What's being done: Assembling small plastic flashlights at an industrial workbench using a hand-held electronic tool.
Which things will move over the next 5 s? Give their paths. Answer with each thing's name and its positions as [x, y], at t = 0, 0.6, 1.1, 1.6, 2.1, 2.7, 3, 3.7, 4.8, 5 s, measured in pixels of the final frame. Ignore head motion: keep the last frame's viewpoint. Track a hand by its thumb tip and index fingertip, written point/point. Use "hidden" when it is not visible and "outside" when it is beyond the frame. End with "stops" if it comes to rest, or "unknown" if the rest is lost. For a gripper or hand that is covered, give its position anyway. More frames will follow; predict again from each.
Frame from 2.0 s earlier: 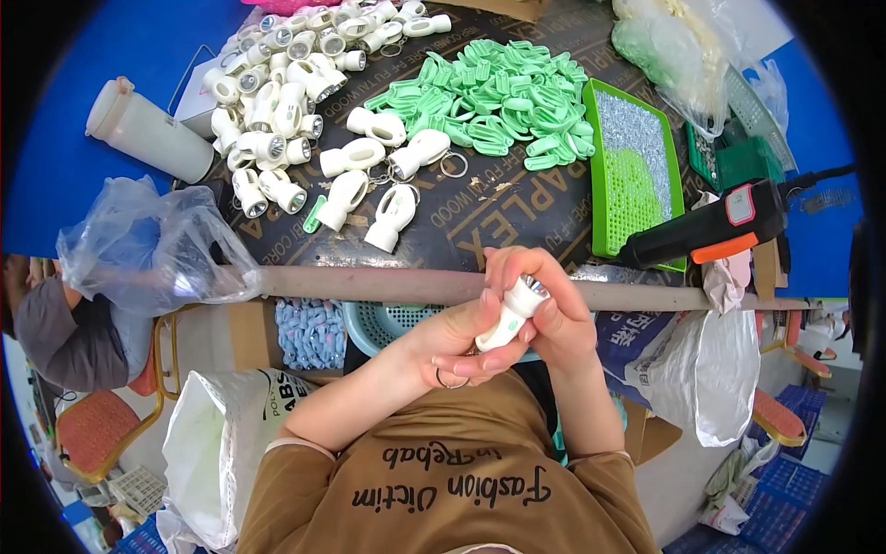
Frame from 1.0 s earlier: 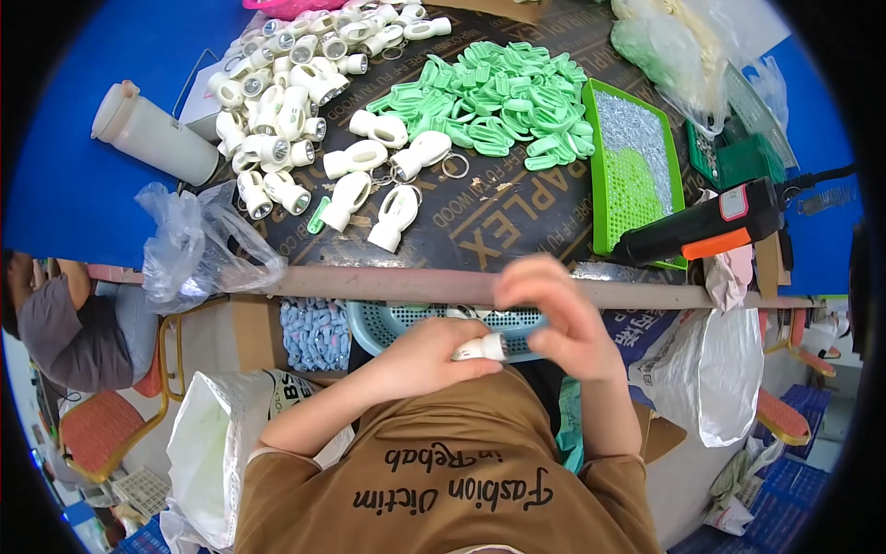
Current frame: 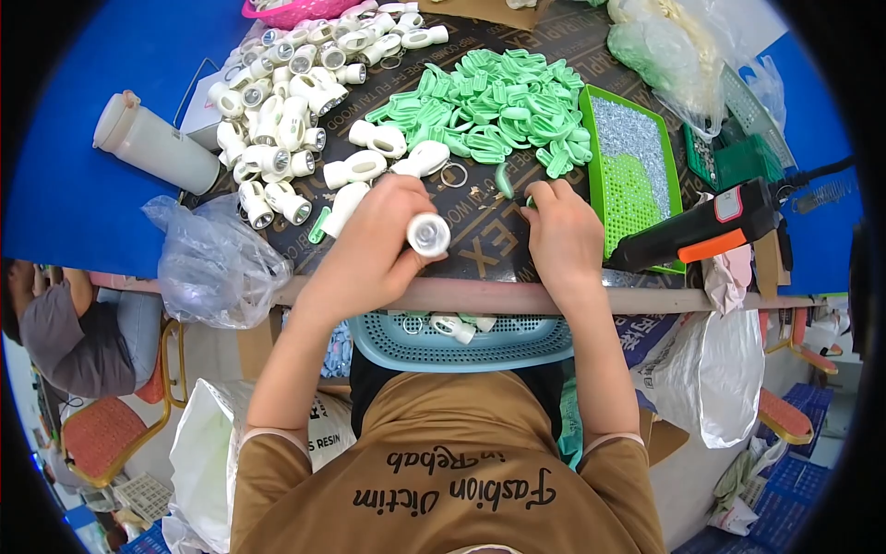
white keychain flashlight: [425, 233] [459, 240] [482, 270] [476, 272] [467, 274] [493, 275] [498, 275] stops
green plastic battery cover: [530, 202] [529, 247] [535, 289] [509, 285] [474, 272] [487, 275] stops
black and orange electric screwdriver: [698, 229] [698, 229] [698, 229] [698, 229] [698, 229] [698, 229] [692, 232] [741, 262] [709, 231] [725, 235]
left hand: [416, 246]/[428, 210] [442, 255]/[458, 212] [466, 291]/[486, 242] [473, 293]/[481, 258] [469, 293]/[478, 260] [501, 301]/[496, 260] [510, 295]/[512, 254] [508, 296]/[510, 260] stops
right hand: [534, 213]/[534, 190] [540, 260]/[543, 251] [544, 296]/[542, 281] [528, 302]/[522, 281] [487, 299]/[470, 275] [688, 296]/[700, 295] [689, 257]/[693, 193] [764, 278]/[754, 206] [722, 217]/[704, 193] [760, 237]/[727, 185]

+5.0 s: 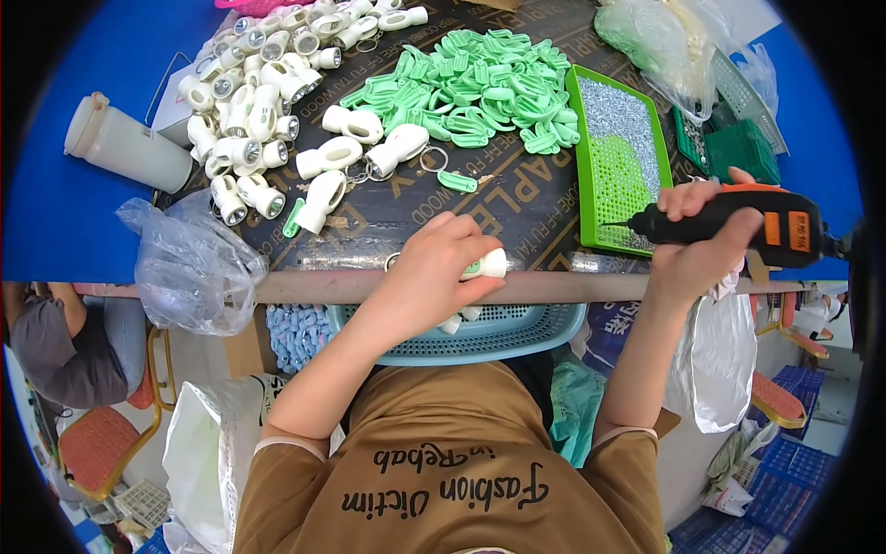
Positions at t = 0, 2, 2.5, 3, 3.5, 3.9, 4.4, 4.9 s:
white keychain flashlight: [486, 265] hidden [475, 259] [488, 303] [490, 326] [493, 322] hidden hidden
white keychain flashlight: [397, 148] [397, 148] [397, 148] [397, 148] [397, 148] [410, 136] [428, 166] [386, 202]
green plastic battery cover: [457, 181] [457, 181] [457, 181] [457, 181] [457, 181] [457, 181] [457, 190] [509, 244]
black and orange electric screwdriver: [725, 222] [633, 247] [657, 159] [681, 179] stops
right hand: [760, 224]/[725, 169] [710, 359]/[580, 196] [709, 184]/[672, 128] [530, 295]/[479, 247] [519, 318]/[492, 309] [512, 353]/[505, 334] [472, 203]/[467, 185] [521, 263]/[517, 246]

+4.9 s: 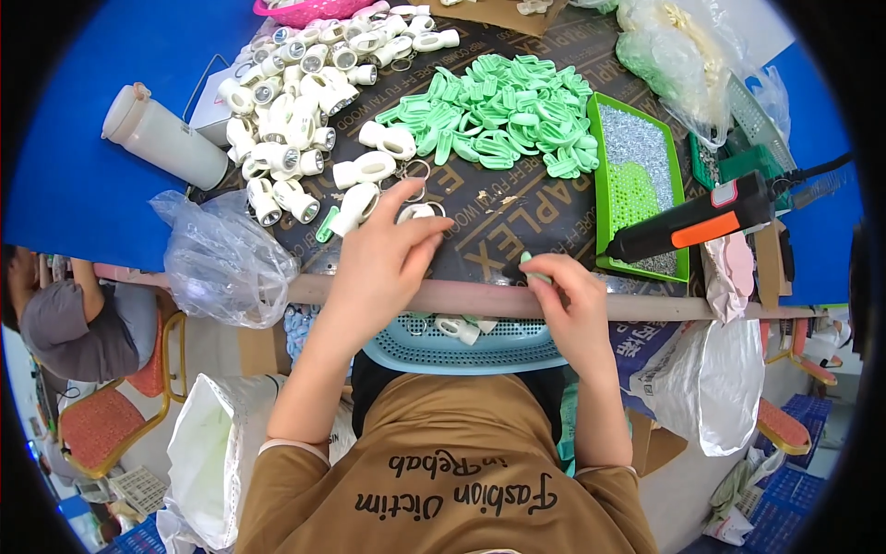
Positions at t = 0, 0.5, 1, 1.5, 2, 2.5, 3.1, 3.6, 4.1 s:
white keychain flashlight: [417, 216] [439, 247] [476, 233] [501, 278] [500, 278] [503, 277] [521, 280] stops
green plastic battery cover: [529, 262] [536, 300] [545, 295] [510, 273] [500, 272] [496, 273] [511, 284] [507, 289] [506, 289]
black and orange electric screwdriver: [692, 220] [692, 220] [692, 220] [692, 220] [692, 220] [692, 220] [687, 205] [744, 257] [721, 231]
left hand: [426, 242]/[440, 213] [421, 261]/[446, 223] [466, 255]/[483, 194] [488, 292]/[505, 259] [490, 294]/[505, 261] [503, 303]/[510, 258] [526, 296]/[528, 264] [525, 301]/[529, 263] [523, 300]/[521, 270]
right hand: [539, 281]/[535, 265] [554, 312]/[548, 296] [555, 308]/[560, 292] [534, 285]/[530, 271] [527, 287]/[509, 272] [520, 286]/[511, 262] [684, 237]/[705, 179] [734, 249]/[753, 206] [751, 271]/[699, 187]

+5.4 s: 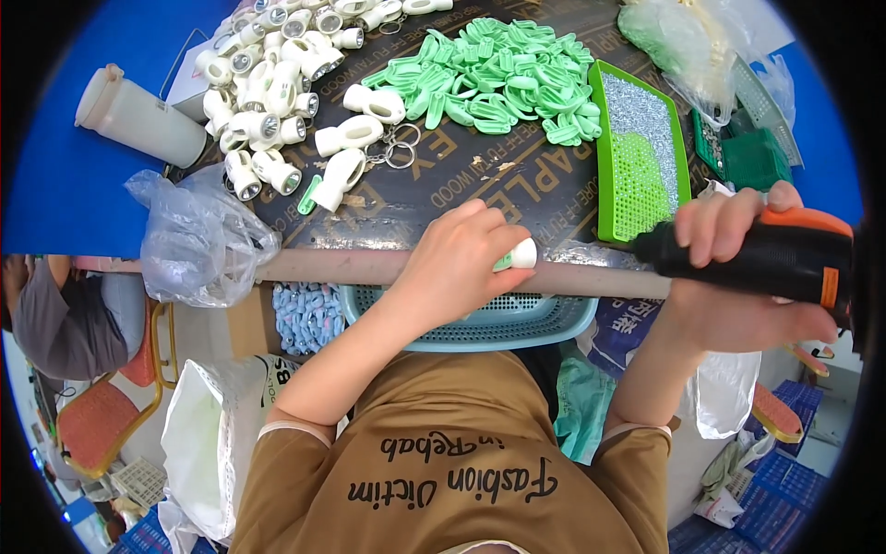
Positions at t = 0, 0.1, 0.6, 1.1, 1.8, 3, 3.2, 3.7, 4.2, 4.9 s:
white keychain flashlight: [518, 255] [519, 255] [517, 252] [516, 251] [514, 251] [514, 249] [512, 247] [528, 281] [540, 292] [533, 295]
green plastic battery cover: [503, 260] [504, 259] [504, 257] [505, 256] [505, 255] [503, 250] [496, 251] [512, 287] [534, 308] hidden
black and orange electric screwdriver: [748, 255] [728, 263] [685, 259] [676, 253] [671, 246] [706, 180] [722, 220] stops
left hand: [521, 271]/[522, 239] [520, 272]/[519, 242] [519, 273]/[518, 243] [520, 273]/[516, 243] [521, 272]/[516, 243] [525, 271]/[526, 211] [533, 286]/[515, 174] [532, 314]/[518, 255] [508, 312]/[519, 282] [506, 251]/[555, 292]
right hand: [827, 360]/[774, 188] [813, 371]/[747, 186] [765, 374]/[663, 177] [747, 371]/[637, 179] [746, 359]/[627, 170] [758, 211]/[693, 122] [693, 192]/[730, 177] [549, 296]/[541, 249] [569, 294]/[541, 268] [587, 318]/[522, 254]

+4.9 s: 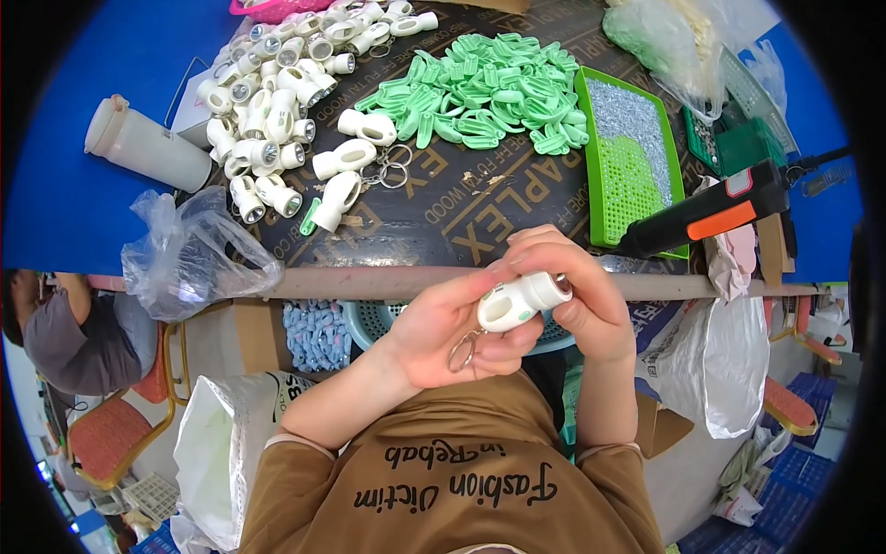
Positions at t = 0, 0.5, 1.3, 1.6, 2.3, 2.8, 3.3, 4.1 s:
white keychain flashlight: [521, 301] [510, 293] [508, 313] [505, 318] [503, 321] [505, 321] [504, 322] hidden
left hand: [495, 260]/[544, 296] [512, 303]/[534, 290] [505, 338]/[518, 313] [498, 345]/[514, 316] [498, 346]/[508, 325] [497, 352]/[517, 318] [498, 351]/[515, 318] [471, 345]/[477, 309]
right hand: [571, 320]/[508, 261] [544, 291]/[500, 274] [551, 331]/[516, 214] [539, 343]/[514, 216] [530, 355]/[512, 219] [530, 354]/[513, 221] [515, 354]/[510, 226] [374, 165]/[347, 145]

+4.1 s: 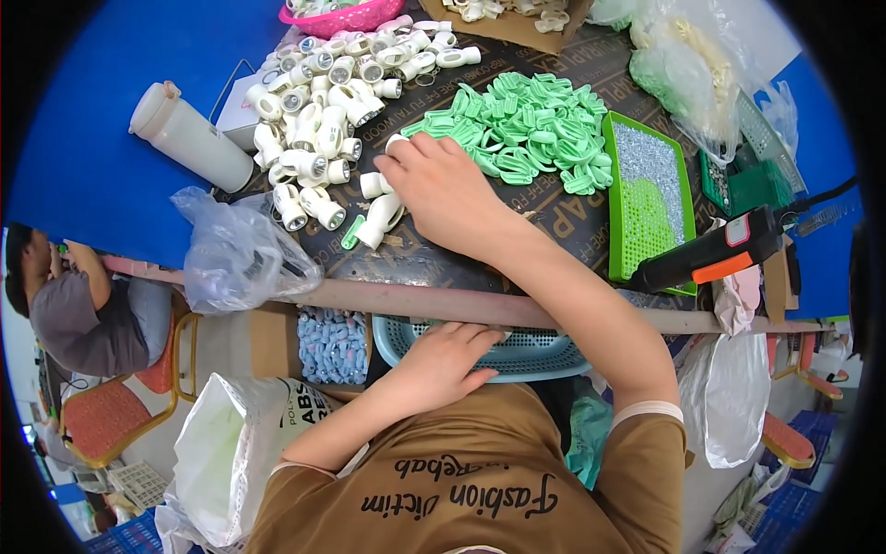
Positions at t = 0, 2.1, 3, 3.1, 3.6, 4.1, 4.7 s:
white keychain flashlight: [379, 183] [507, 287] [489, 285] [490, 285] [499, 286] [532, 288] [536, 287]
green plastic battery cover: hidden [572, 317] [501, 282] [501, 282] [510, 284] [518, 295] [514, 294]
black and orange electric screwdriver: [709, 252] [709, 252] [709, 252] [709, 252] [709, 252] [709, 252] [746, 307]
left hand: [492, 367]/[500, 334] [502, 308]/[505, 272] [500, 301]/[502, 275] [500, 301]/[502, 275] [496, 304]/[500, 273] [534, 310]/[540, 275] [534, 308]/[536, 275]
right hand: [417, 191]/[394, 169] [577, 329]/[580, 312] [516, 307]/[508, 286] [516, 307]/[508, 286] [522, 301]/[510, 289] [719, 302]/[759, 297] [731, 328]/[748, 268]

